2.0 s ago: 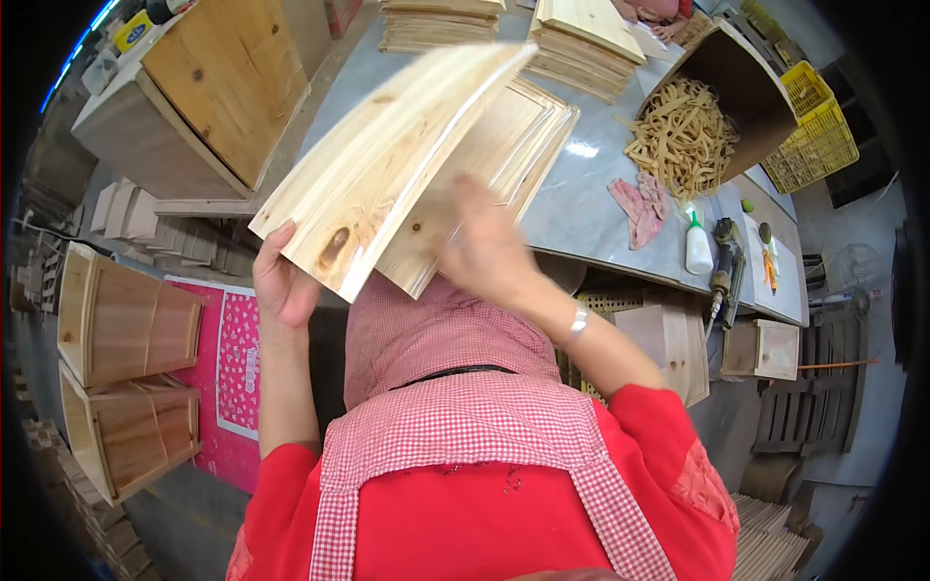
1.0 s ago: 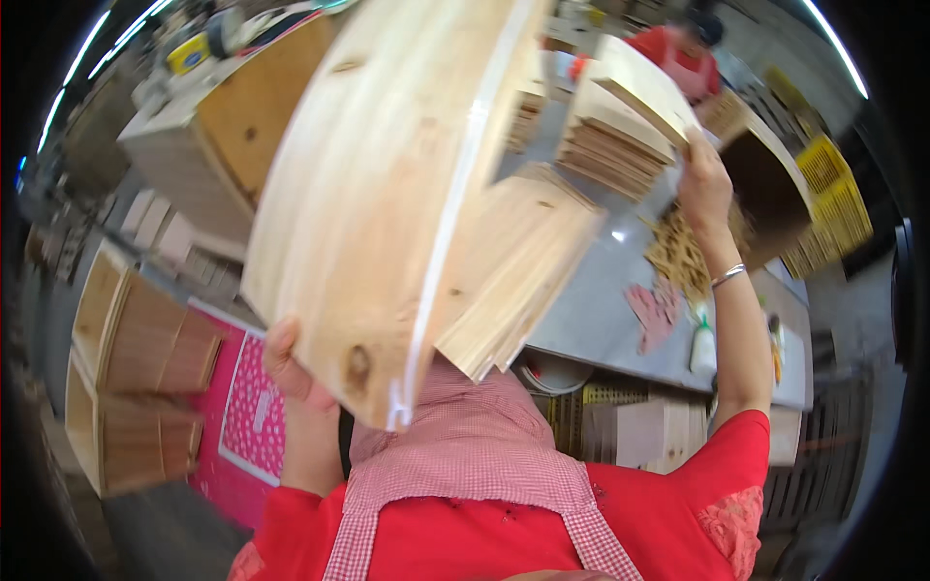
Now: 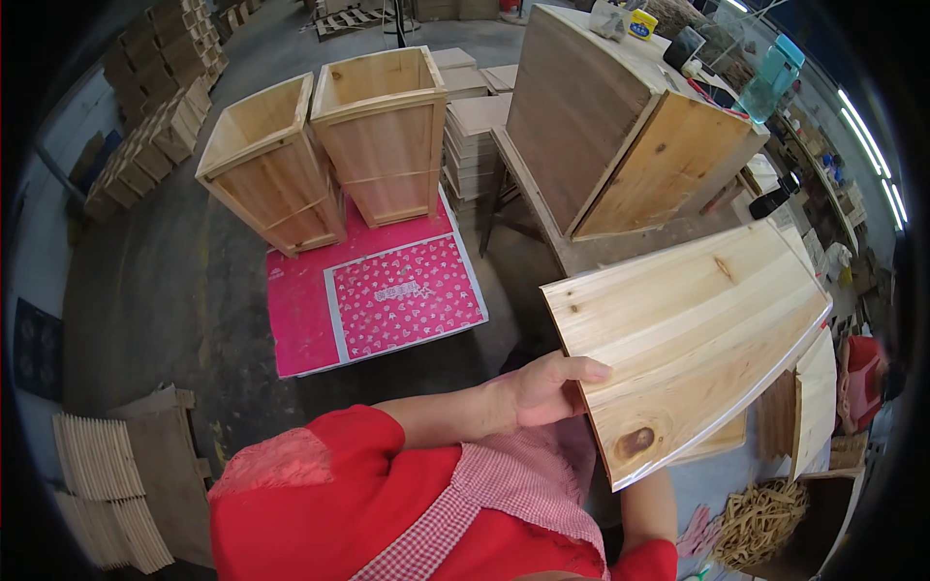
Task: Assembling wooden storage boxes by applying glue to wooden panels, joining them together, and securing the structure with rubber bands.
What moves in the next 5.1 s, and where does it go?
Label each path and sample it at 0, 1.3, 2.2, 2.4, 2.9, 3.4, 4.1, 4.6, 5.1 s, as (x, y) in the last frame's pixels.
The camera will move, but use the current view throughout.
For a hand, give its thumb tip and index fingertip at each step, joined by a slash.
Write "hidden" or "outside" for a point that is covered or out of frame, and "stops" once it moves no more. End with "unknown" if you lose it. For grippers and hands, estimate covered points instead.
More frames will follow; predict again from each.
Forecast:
wooden side panel with a large dark knot: (690, 344) (666, 341) (676, 367) (668, 349) (685, 353) (679, 349) (675, 353) stops
left hand: (604, 375)/(632, 351) (599, 390)/(607, 344) (606, 427)/(610, 414) (590, 410)/(594, 394) (610, 390)/(609, 376) (609, 383)/(614, 359) (612, 388)/(622, 358) (609, 390)/(614, 368) (602, 396)/(611, 373)
right hand: (604, 400)/(614, 374) (613, 480)/(641, 444) (603, 479)/(632, 451) (618, 480)/(652, 462) (692, 529)/(699, 532) outside outside (576, 574)/(594, 576) outside

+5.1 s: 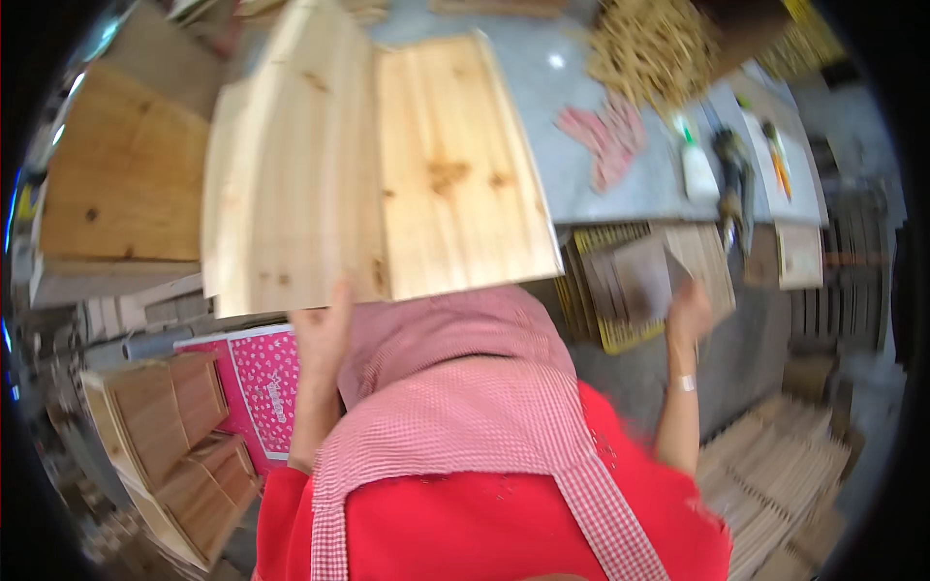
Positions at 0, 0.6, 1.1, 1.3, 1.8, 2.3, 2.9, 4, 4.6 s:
wooden side panel with a large dark knot: (312, 171) (323, 152) (323, 157) (320, 159) (327, 162) (343, 160) (336, 141) (339, 160) (362, 167)
wooden side panel with two small knots: outside outside outside outside outside outside outside (614, 120) (573, 113)
small square plywood board: (680, 276) (441, 61) (424, 3) (422, 9) (426, 7) (424, 9) (433, 5) (433, 0) (444, 6)
left hand: (337, 280)/(317, 259) (359, 275)/(349, 257) (362, 290)/(353, 274) (360, 294)/(350, 276) (366, 302)/(356, 286) (386, 307)/(367, 282) (369, 325)/(342, 274) outside outside
right hand: (683, 282)/(682, 281) (421, 24)/(426, 16) outside outside outside outside outside (647, 243)/(677, 216) (599, 252)/(610, 220)

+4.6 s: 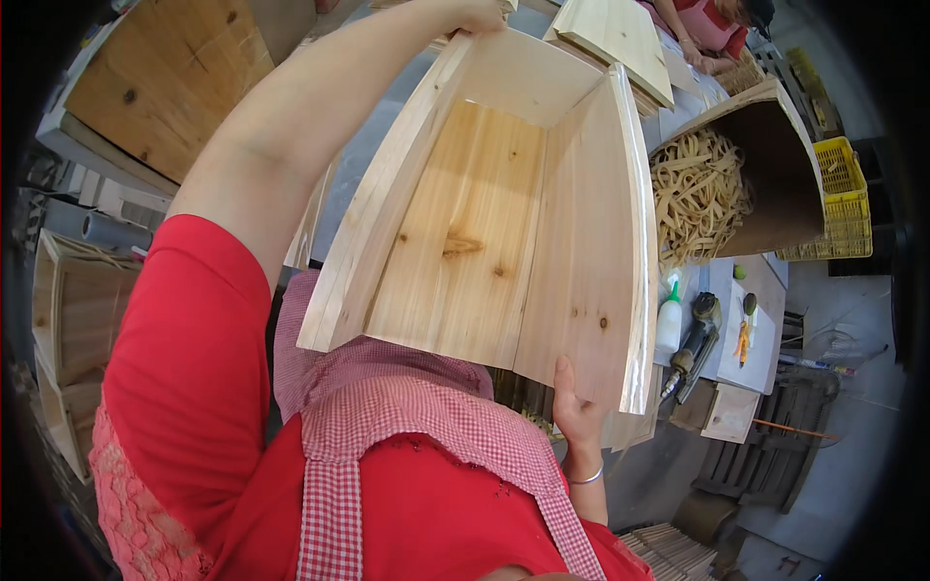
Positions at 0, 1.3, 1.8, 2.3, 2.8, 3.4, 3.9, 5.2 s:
wooden side panel with a large dark knot: (385, 196) (415, 219) (401, 214) (371, 239) (371, 239) (371, 239) (354, 325) (353, 329)
wooden side panel with two small knots: (589, 247) (579, 234) (599, 226) (590, 222) (535, 336) (535, 336) (507, 435) (577, 433)
yellowish wooden panel with a V-shaped knot: (465, 229) (465, 229) (465, 229) (465, 229) (465, 229) (465, 229) (465, 229) (461, 338)
framed wooden panel with round knots: (308, 232) (308, 232) (308, 232) (233, 184) (28, 312) (530, 265) (494, 255) (550, 342)
left hand: (493, 29)/(486, 29) (480, 47)/(481, 64) (443, 51)/(452, 55) (237, 209)/(255, 202) (260, 218)/(249, 142) (421, 368)/(389, 273) (362, 331)/(356, 248) (319, 301)/(329, 245)
right hand: (556, 365)/(575, 343) (656, 173)/(613, 163) (650, 169)/(608, 159) (684, 259)/(655, 232) (631, 396)/(680, 391) (625, 352)/(623, 301) (585, 344)/(573, 296) (600, 376)/(640, 345)

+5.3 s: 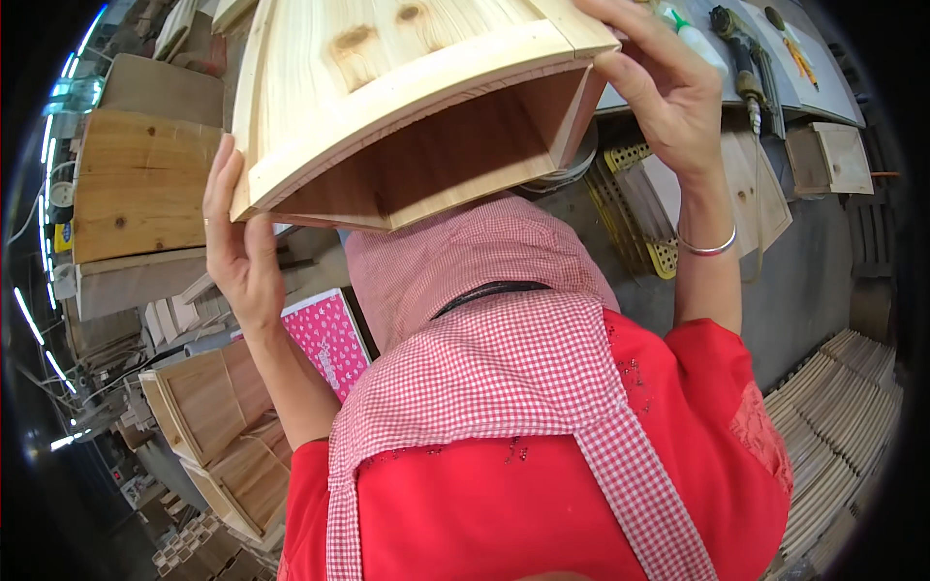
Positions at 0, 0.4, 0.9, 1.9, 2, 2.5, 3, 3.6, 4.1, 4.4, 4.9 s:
wooden side panel with a large dark knot: (334, 196) (341, 188) (350, 173) hidden hidden hidden (323, 221) (323, 221) (323, 221) (323, 221) (284, 198)
yellowish wooden panel with a V-shaped knot: (458, 167) (470, 161) (480, 150) hidden hidden hidden (408, 184) stops
framed wooden panel with round knots: (400, 51) (381, 77) (365, 47) (376, 48) (381, 44) (379, 38) (371, 33) stops
wide tan rubber band: hidden hidden hidden hidden hidden outside outside (297, 165) (428, 77) (435, 74) (407, 99)
left hand: (257, 202)/(233, 153) (238, 218)/(225, 164) (230, 224)/(215, 169) (237, 248)/(226, 202) (241, 245)/(230, 200) (256, 242)/(246, 195) (287, 231)/(204, 180) (242, 287)/(221, 319) (362, 265)/(359, 245) (352, 227)/(349, 210) (515, 132)/(533, 77)
right hand: (621, 76)/(623, 12) (646, 64)/outside (578, 61)/(577, 11) (625, 60)/(632, 55) (612, 24)/(620, 21) outside outside (655, 38)/(656, 25) (614, 155)/(617, 151) (599, 109)/(585, 82) (572, 71)/(551, 43)

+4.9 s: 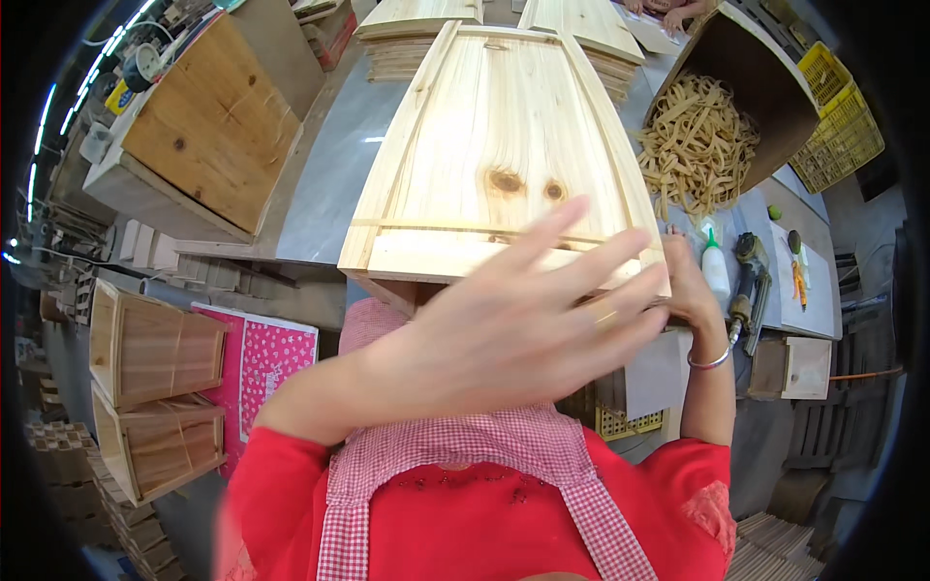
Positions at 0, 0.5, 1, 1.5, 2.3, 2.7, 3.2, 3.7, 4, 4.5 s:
wooden side panel with a large dark knot: (375, 259) (362, 216) (349, 168) (381, 169) hidden hidden hidden (387, 289) stops
framed wooden panel with round knots: (511, 153) (504, 152) (482, 150) (520, 145) (496, 182) (498, 176) (515, 151) stops
wide tan rubber band: (494, 229) (499, 120) (518, 131) (482, 54) (520, 94) stops
wide tan rubber band: hidden hidden hidden hidden hidden (699, 126) (689, 72) (459, 382) (451, 214) (510, 191)
left hand: (584, 332)/(618, 307) (644, 316)/(668, 283) (411, 305)/(379, 234) (403, 286)/(388, 226) (316, 298)/(313, 241) (321, 284)/(320, 235) (375, 289)/(317, 173) (378, 454)/(373, 433) (319, 298)/(278, 286) (366, 324)/(386, 302)
right hand: (623, 275)/(620, 245) (623, 92)/(628, 97) (631, 114)/(627, 103) (506, 39)/(525, 37) (645, 171)/(646, 166) (702, 108)/(706, 112) (671, 59)/(677, 63) (513, 390)/(548, 362) (745, 281)/(740, 278) (604, 323)/(608, 320)

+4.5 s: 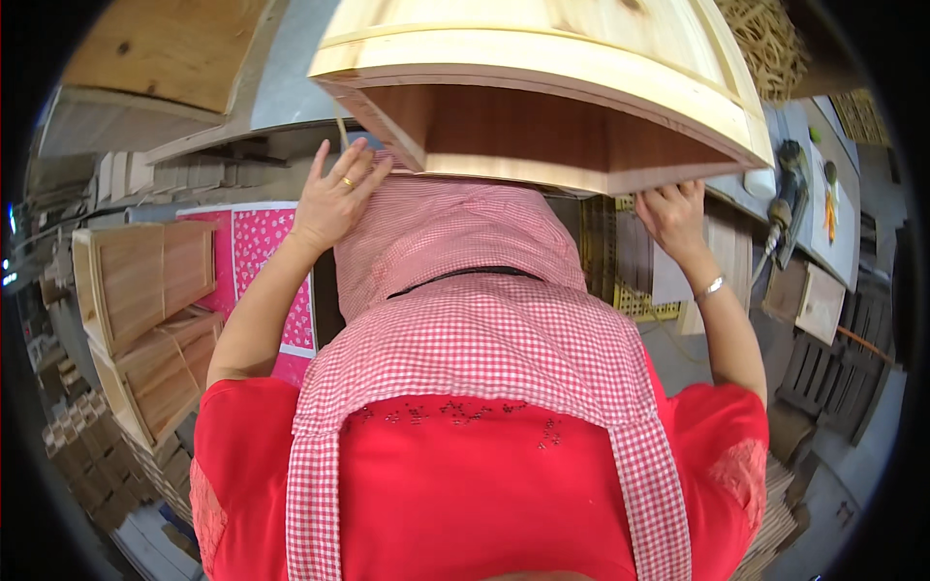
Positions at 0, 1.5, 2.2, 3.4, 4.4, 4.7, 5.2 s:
wooden side panel with a large dark knot: (389, 119) outside hidden (533, 155) hidden hidden hidden
wooden side panel with two small knots: (661, 153) hidden hidden hidden hidden hidden outside
framed wooden panel with round knots: (545, 32) (622, 10) (553, 13) outside outside outside outside
wide tan rubber band: (538, 35) (572, 93) (572, 93) (558, 142) (325, 111) outside outside
pink cloth rag: hidden outside hidden hidden hidden (707, 120) (707, 120)
left hand: (364, 188)/(386, 160) (452, 155)/(426, 59) (362, 114)/(375, 35) outside outside outside unknown
right hand: (642, 195)/(648, 192) outside (696, 110)/(703, 112) unknown

